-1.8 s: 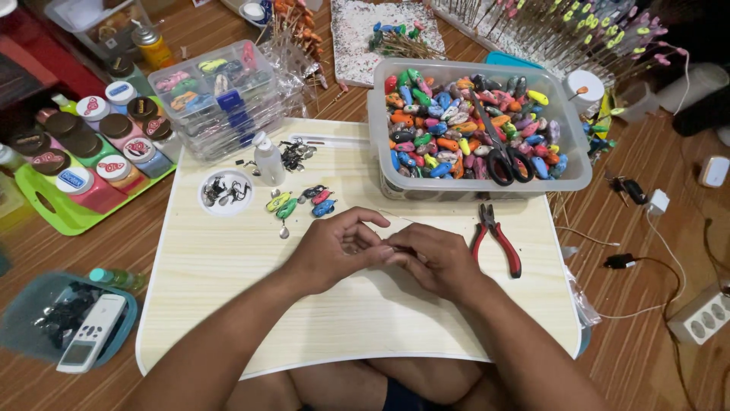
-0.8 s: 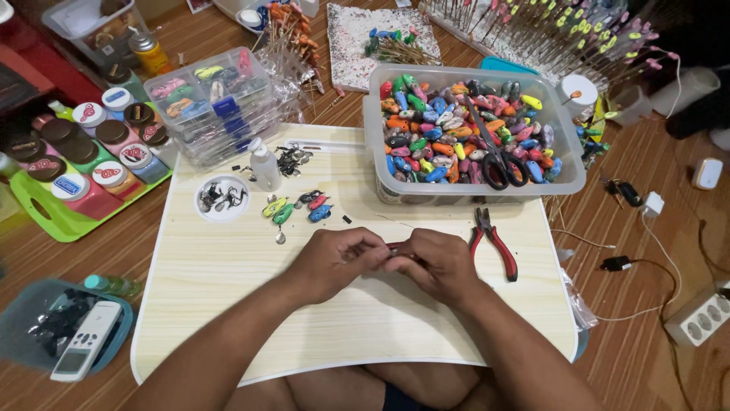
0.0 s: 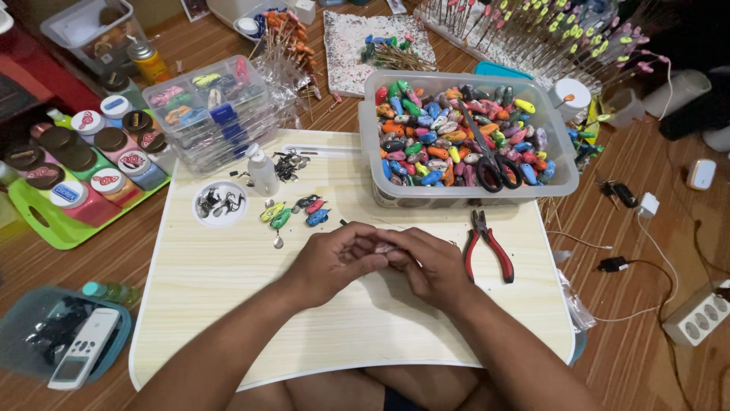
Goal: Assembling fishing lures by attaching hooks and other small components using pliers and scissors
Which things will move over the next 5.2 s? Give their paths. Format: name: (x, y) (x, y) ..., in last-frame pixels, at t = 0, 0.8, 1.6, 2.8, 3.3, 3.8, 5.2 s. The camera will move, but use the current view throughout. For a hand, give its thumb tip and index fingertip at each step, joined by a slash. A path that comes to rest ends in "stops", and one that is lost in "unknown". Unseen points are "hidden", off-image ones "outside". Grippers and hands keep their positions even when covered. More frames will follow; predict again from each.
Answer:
small brownish lure body: (384, 247) (380, 243) (384, 244) (394, 252) (377, 240) (383, 230) (376, 226)
left hand: (382, 262)/(382, 240) (374, 251)/(375, 237) (376, 254)/(372, 223) (378, 252)/(374, 234) (374, 242)/(368, 211) (381, 249)/(382, 220) (366, 231)/(368, 221)
right hand: (388, 253)/(377, 234) (382, 250)/(378, 234) (386, 252)/(379, 238) (383, 261)/(388, 255) (381, 252)/(370, 237) (391, 232)/(383, 222) (388, 234)/(398, 231)

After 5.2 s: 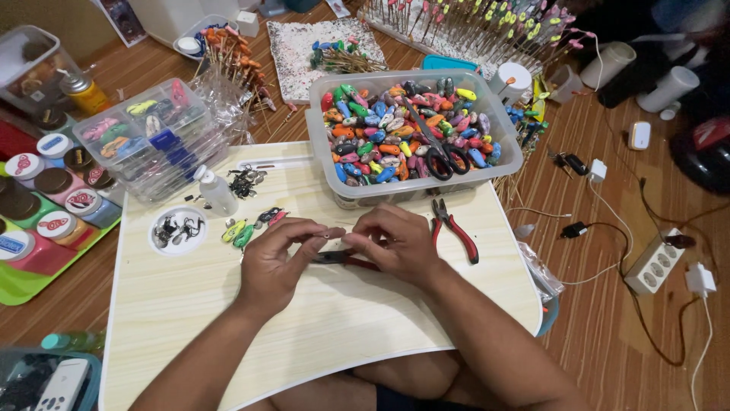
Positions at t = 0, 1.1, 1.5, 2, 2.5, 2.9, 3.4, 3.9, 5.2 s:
black-handled scissors: (433, 144) (405, 185) (340, 270) (335, 271) (336, 269) (340, 265) (348, 264) (350, 252) (350, 259)
small brownish lure body: (333, 233) (303, 221) (280, 214) (263, 209) (267, 213) (269, 213) (273, 216) (305, 230) (320, 256)
left hand: (323, 239)/(324, 229) (290, 219)/(300, 193) (266, 221)/(280, 195) (255, 217)/(266, 190) (261, 221)/(269, 198) (266, 222)/(268, 199) (271, 221)/(273, 203) (304, 231)/(297, 212) (319, 256)/(311, 236)
right hand: (345, 239)/(356, 234) (395, 210)/(403, 210) (347, 306)/(349, 303) (344, 305)/(347, 305) (349, 302)/(351, 307) (363, 293)/(363, 304) (376, 288)/(372, 303) (350, 282)/(372, 254) (349, 290)/(375, 265)

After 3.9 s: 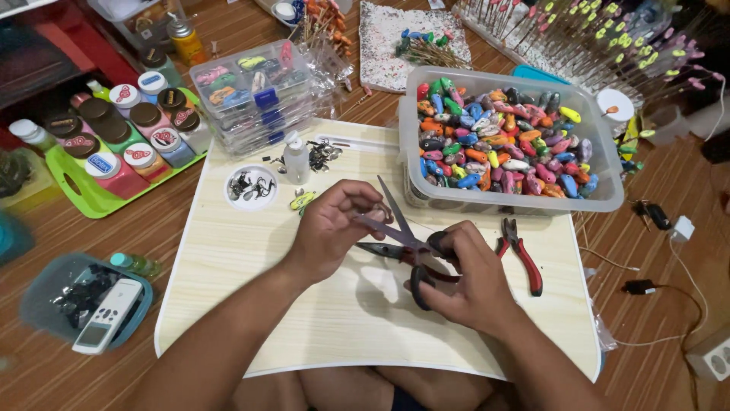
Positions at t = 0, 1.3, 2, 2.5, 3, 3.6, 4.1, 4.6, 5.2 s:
black-handled scissors: (416, 247) (416, 253) (417, 253) (416, 253) (415, 254) (414, 254) (412, 253) (428, 251) (443, 245)
small brownish lure body: (382, 213) (391, 243) (393, 246) (395, 246) (393, 248) (394, 250) (394, 249) (392, 229) (395, 222)
left hand: (382, 214)/(378, 195) (391, 243)/(387, 221) (389, 239)/(381, 220) (392, 243)/(380, 225) (387, 243)/(376, 225) (388, 238)/(374, 226) (387, 233)/(370, 226) (388, 223)/(386, 209) (404, 233)/(399, 208)
right hand: (411, 276)/(439, 254) (409, 284)/(441, 267) (411, 280)/(442, 269) (411, 279)/(442, 263) (407, 284)/(441, 270) (405, 284)/(440, 274) (405, 285)/(438, 274) (419, 287)/(435, 280) (440, 276)/(444, 270)

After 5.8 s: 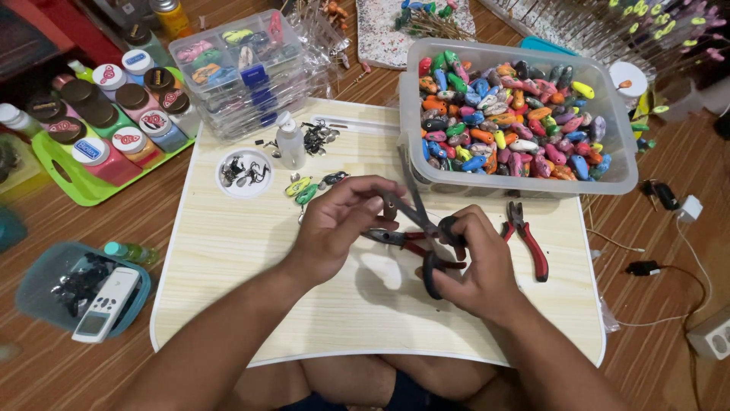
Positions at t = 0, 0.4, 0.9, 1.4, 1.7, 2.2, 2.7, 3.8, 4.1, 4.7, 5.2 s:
black-handled scissors: (430, 231) (416, 239) (418, 239) (419, 242) (418, 242) (419, 243) (425, 236) (416, 243) stops
small brownish lure body: (388, 209) (391, 219) (392, 225) (392, 228) (392, 228) (393, 232) (394, 231) (391, 234) stops
left hand: (377, 198)/(394, 184) (382, 217)/(384, 202) (388, 230)/(391, 210) (387, 229)/(388, 212) (385, 229)/(386, 210) (384, 229)/(388, 208) (384, 221)/(388, 201) (383, 229)/(385, 206) stops
right hand: (421, 264)/(450, 243) (406, 265)/(444, 237) (410, 264)/(448, 239) (412, 263)/(449, 248) (415, 265)/(448, 252) (415, 263)/(449, 252) (425, 258)/(452, 251) (411, 274)/(446, 252) stops

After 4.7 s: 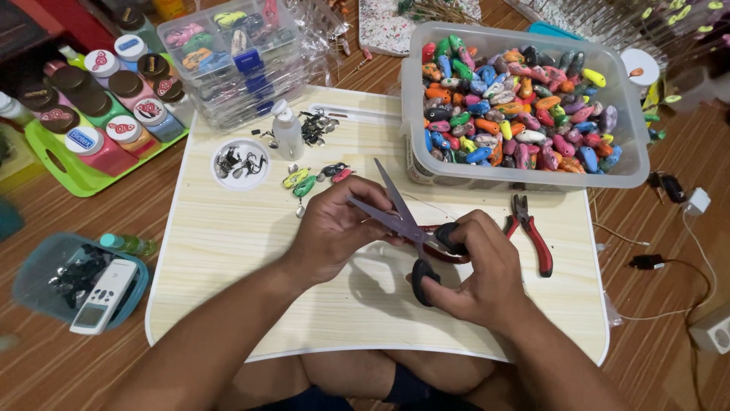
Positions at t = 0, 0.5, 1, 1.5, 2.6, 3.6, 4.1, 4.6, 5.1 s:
black-handled scissors: (419, 236) (417, 236) (416, 235) (443, 219) (421, 234) (421, 233) (422, 234) (439, 227) (458, 207)
small brownish lure body: (395, 232) (394, 232) (393, 232) (396, 212) (392, 213) (394, 227) (395, 228) (402, 226) (402, 216)
left hand: (387, 223)/(383, 204) (387, 222)/(385, 205) (386, 219)/(383, 203) (383, 205)/(398, 190) (381, 215)/(387, 199) (382, 214)/(387, 199) (382, 213)/(385, 198) (390, 218)/(397, 205) (407, 234)/(403, 195)
right hand: (412, 269)/(449, 247) (412, 266)/(446, 252) (408, 267)/(446, 253) (427, 249)/(456, 242) (418, 259)/(455, 243) (418, 255)/(456, 245) (418, 256)/(458, 246) (429, 252)/(459, 245) (447, 231)/(478, 228)

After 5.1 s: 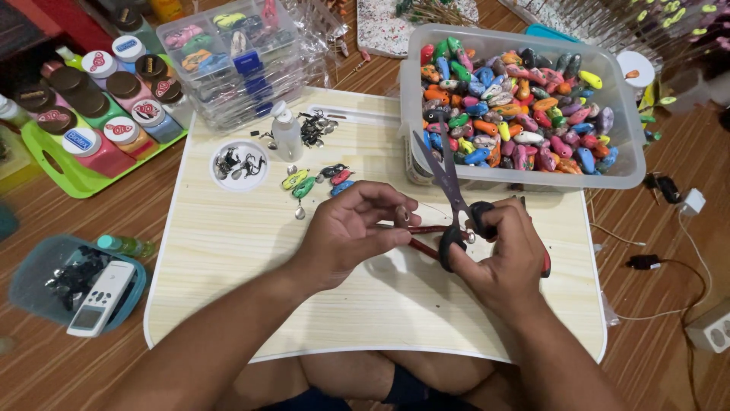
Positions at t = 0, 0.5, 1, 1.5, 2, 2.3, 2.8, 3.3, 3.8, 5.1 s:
black-handled scissors: (457, 208) (462, 202) (461, 201) (417, 237) (419, 237) stops
small brownish lure body: (401, 217) (400, 209) (397, 210) (392, 221) (394, 221) (394, 222) (395, 223) (395, 225) (394, 226) (395, 233)
left hand: (407, 234)/(403, 196) (406, 224)/(404, 190) (405, 224)/(405, 193) (381, 213)/(389, 199) (386, 220)/(391, 204) stops
right hand: (446, 231)/(477, 228) (451, 229)/(481, 223) (449, 229)/(479, 225) (414, 261)/(448, 243) (412, 263)/(451, 243) (416, 262)/(453, 244) (415, 260)/(453, 248) stops

